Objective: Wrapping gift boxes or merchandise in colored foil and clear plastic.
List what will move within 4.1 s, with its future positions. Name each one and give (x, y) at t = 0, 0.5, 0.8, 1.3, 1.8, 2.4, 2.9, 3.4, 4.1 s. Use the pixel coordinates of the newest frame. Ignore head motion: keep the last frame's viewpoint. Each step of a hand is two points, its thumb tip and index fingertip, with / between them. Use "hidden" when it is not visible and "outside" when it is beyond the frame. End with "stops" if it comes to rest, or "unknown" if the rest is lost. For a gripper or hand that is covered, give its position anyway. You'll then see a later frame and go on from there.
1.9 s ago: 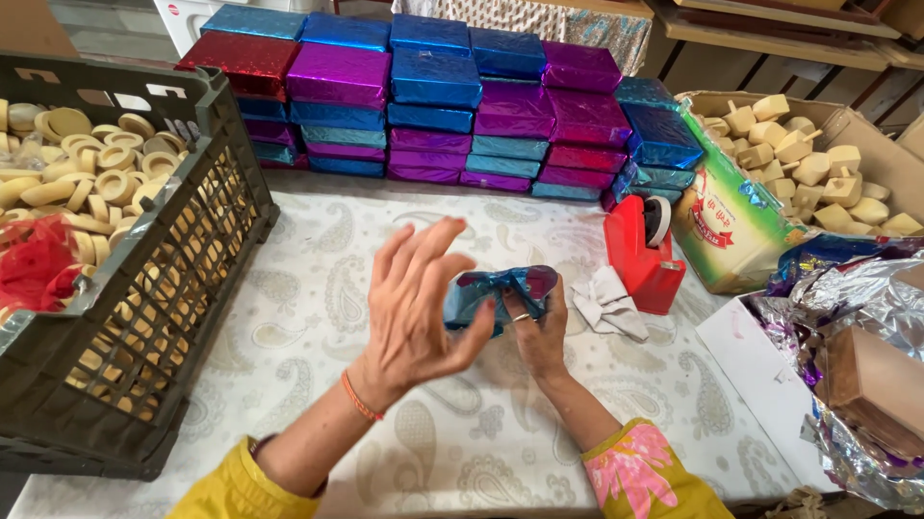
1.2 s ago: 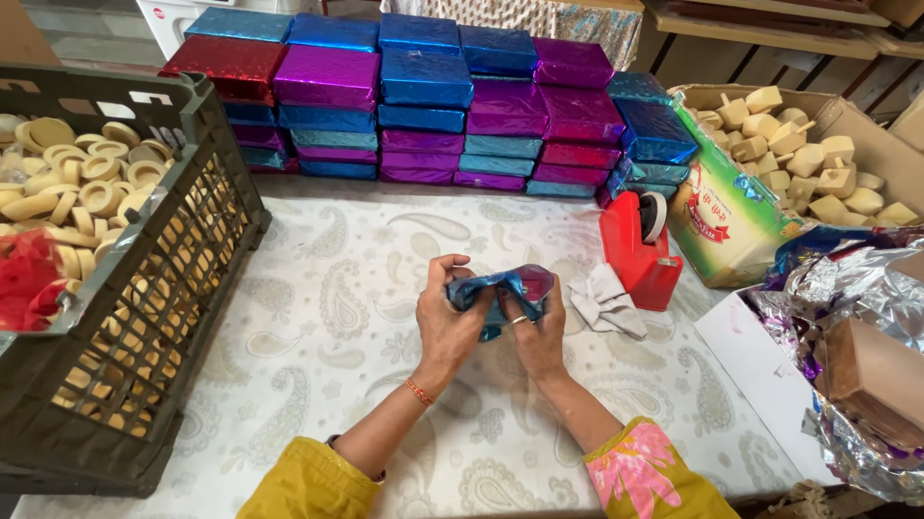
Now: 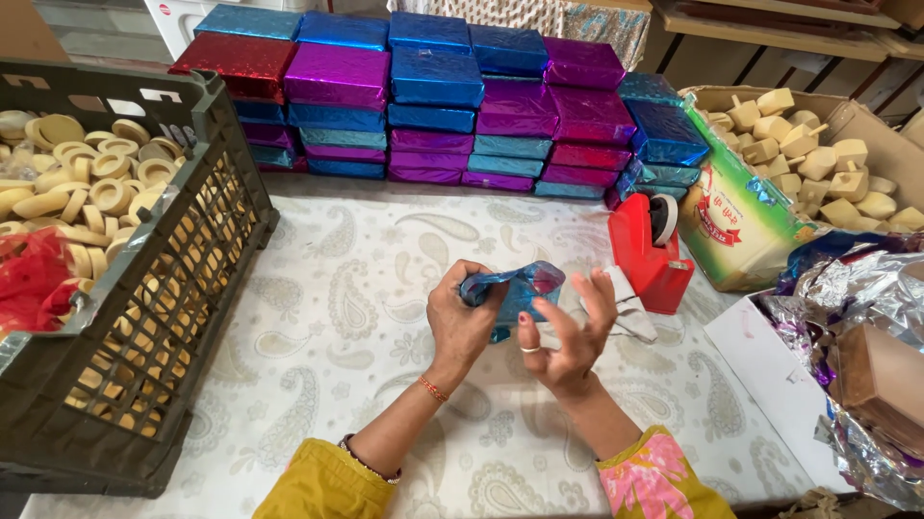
left hand: (502, 280)/(488, 280) (501, 282)/(487, 273) (493, 294)/(459, 271) (495, 303)/(480, 303) (508, 303)/(492, 302) (498, 312)/(485, 284) (471, 298)/(465, 270) (495, 299)/(472, 260) (496, 285)/(475, 260)
right hand: (525, 314)/(546, 298) (511, 301)/(518, 278) (509, 303)/(519, 280) (512, 301)/(518, 279) (512, 303)/(519, 280) (510, 303)/(518, 280) (512, 304)/(516, 281) (511, 306)/(518, 282) (542, 292)/(573, 258)

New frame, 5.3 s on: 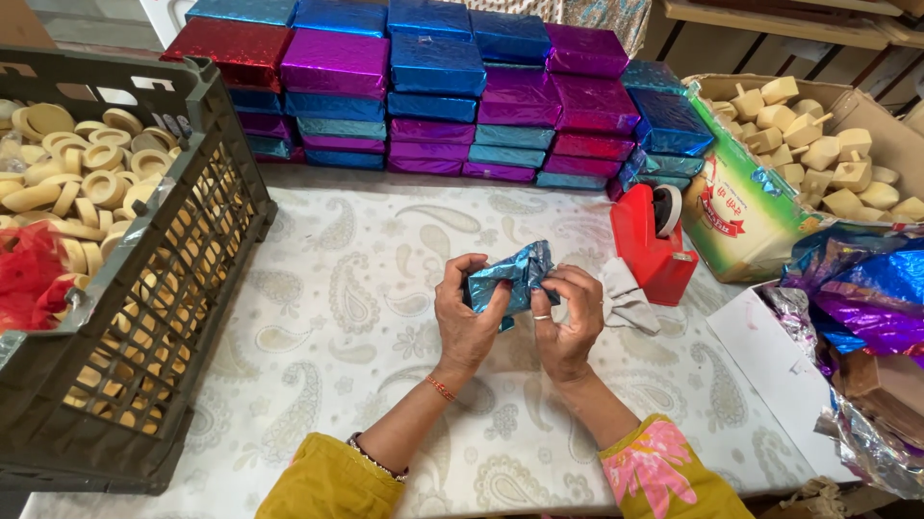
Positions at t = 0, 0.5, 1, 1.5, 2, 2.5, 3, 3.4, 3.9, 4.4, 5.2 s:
box wrapped in light blue foil: (508, 283) (515, 281) (509, 280) (506, 281) (511, 282) (511, 287) (511, 292) (512, 293) (512, 286) (508, 277) (496, 267)
left hand: (507, 284)/(484, 259) (507, 282)/(485, 259) (506, 281)/(483, 257) (507, 280)/(486, 255) (507, 285)/(495, 250) (506, 291)/(510, 266) (499, 293)/(512, 280) (491, 301)/(514, 291) (485, 283)/(506, 278) (482, 268)/(500, 260) (480, 245)/(489, 240)
right hand: (534, 287)/(546, 283) (544, 297)/(582, 279) (537, 287)/(550, 285) (529, 292)/(532, 283) (528, 288)/(559, 236) (528, 292)/(535, 264) (526, 293)/(531, 280) (535, 303)/(529, 289) (518, 305)/(540, 259) (532, 284)/(537, 253) (526, 258)/(526, 253)

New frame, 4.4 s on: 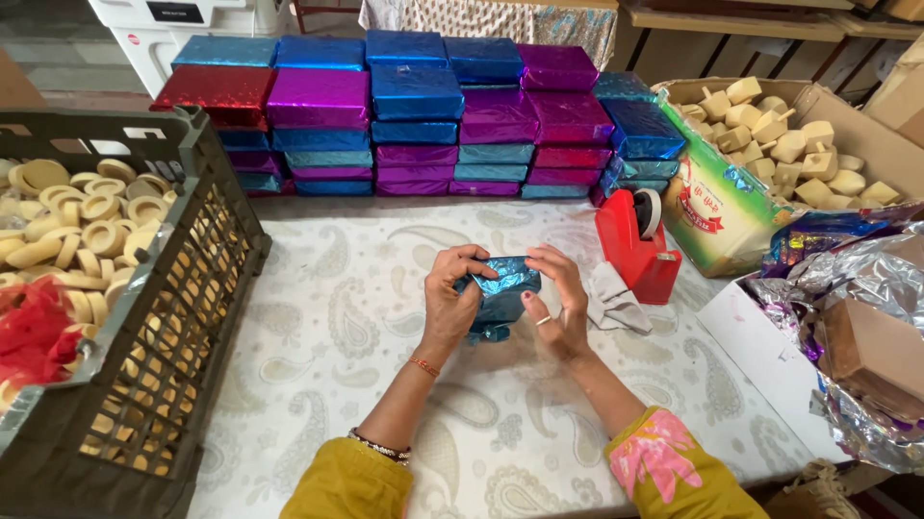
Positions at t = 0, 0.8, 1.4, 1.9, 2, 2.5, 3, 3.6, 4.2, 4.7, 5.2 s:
box wrapped in light blue foil: (501, 290) (489, 280) stops
left hand: (476, 282)/(493, 274) (472, 260)/(480, 255) (474, 265)/(483, 267) (491, 271)/(487, 244) (488, 268)/(485, 248) (482, 258)/(482, 248) (480, 263)/(482, 244) (478, 259)/(477, 257) (476, 262)/(478, 258) (481, 274)/(478, 238) (480, 271)/(480, 259)
right hand: (525, 295)/(527, 264) (517, 269)/(517, 265) (502, 272)/(508, 258) (506, 265)/(514, 258) (506, 265)/(514, 258) (520, 265)/(521, 248) (518, 258)/(521, 252) (512, 266)/(512, 254) (505, 282)/(505, 254) (507, 274)/(504, 256) (506, 272)/(506, 253)

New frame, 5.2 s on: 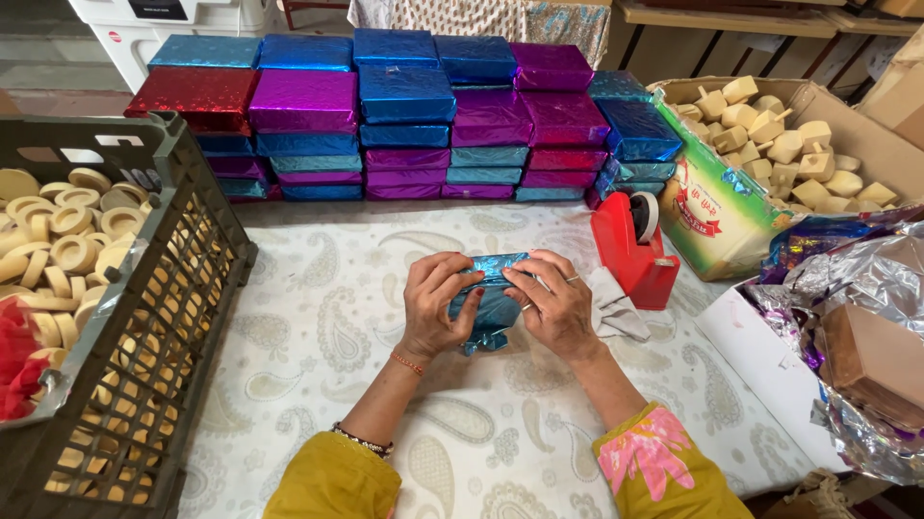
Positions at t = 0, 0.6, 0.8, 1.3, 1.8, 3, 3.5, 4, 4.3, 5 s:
left hand: (479, 289)/(479, 277) (479, 293)/(480, 278) (485, 298)/(475, 270) (482, 298)/(459, 262) (479, 299)/(478, 282) (489, 297)/(487, 281) stops
right hand: (506, 289)/(506, 270) (510, 289)/(507, 265) (507, 291)/(505, 267) (508, 291)/(506, 269) (508, 290)/(505, 269) (510, 289)/(508, 266) (510, 290)/(509, 266) (548, 273)/(545, 256) (632, 247)/(632, 244) (662, 250)/(666, 253)

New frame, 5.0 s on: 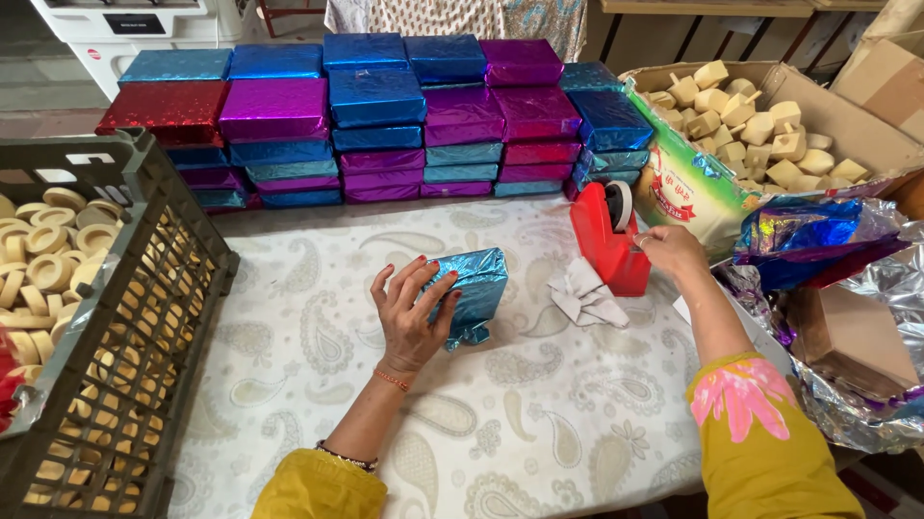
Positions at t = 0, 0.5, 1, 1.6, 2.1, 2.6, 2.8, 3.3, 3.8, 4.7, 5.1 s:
right hand: (637, 238)/(642, 241) (643, 228)/(642, 230) (647, 239)/(644, 239) (647, 256)/(658, 247) (655, 261)/(654, 259) (647, 258)/(644, 264) (648, 257)/(645, 263) (645, 261)/(640, 266) (644, 261)/(639, 269) (550, 262)/(542, 265) (480, 284)/(483, 296)

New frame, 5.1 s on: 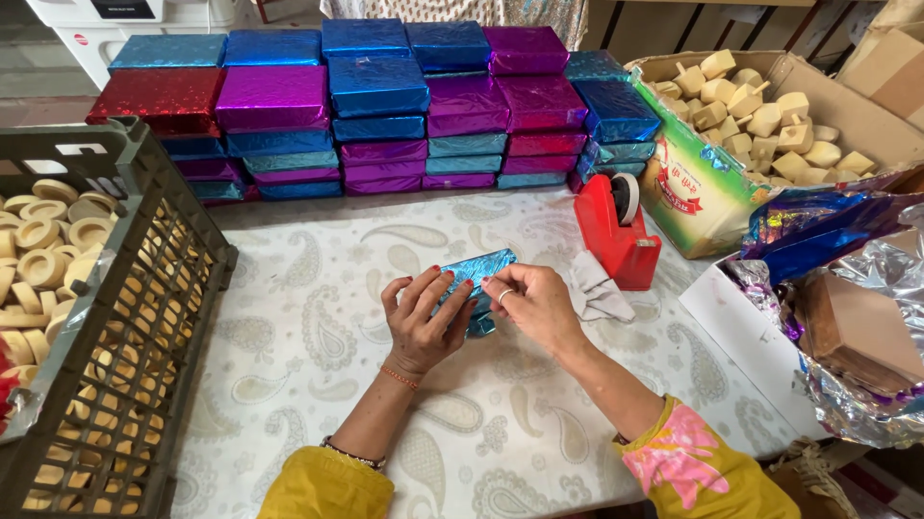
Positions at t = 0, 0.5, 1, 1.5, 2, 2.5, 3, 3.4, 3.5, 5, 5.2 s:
box wrapped in light blue foil: (475, 287) (477, 287) (478, 288) (482, 286) (481, 283) (483, 283) (482, 287) (476, 280) (466, 265) (491, 276) (490, 283)
left hand: (473, 295)/(470, 282) (478, 302)/(474, 288) (482, 304)/(478, 290) (476, 301)/(472, 287) (472, 298)/(470, 282) (472, 298)/(472, 280) (475, 312)/(435, 249) (472, 295)/(446, 266) (451, 283)/(430, 257) (474, 302)/(451, 256) (482, 308)/(449, 261)
right hand: (486, 282)/(489, 294) (489, 289)/(503, 305) (493, 296)/(520, 317) (516, 305)/(542, 319) (531, 263)/(511, 253) (511, 311)/(501, 267) (505, 303)/(506, 272) (508, 291)/(523, 247) (553, 266)/(548, 232) (532, 296)/(528, 255) (529, 306)/(524, 258)

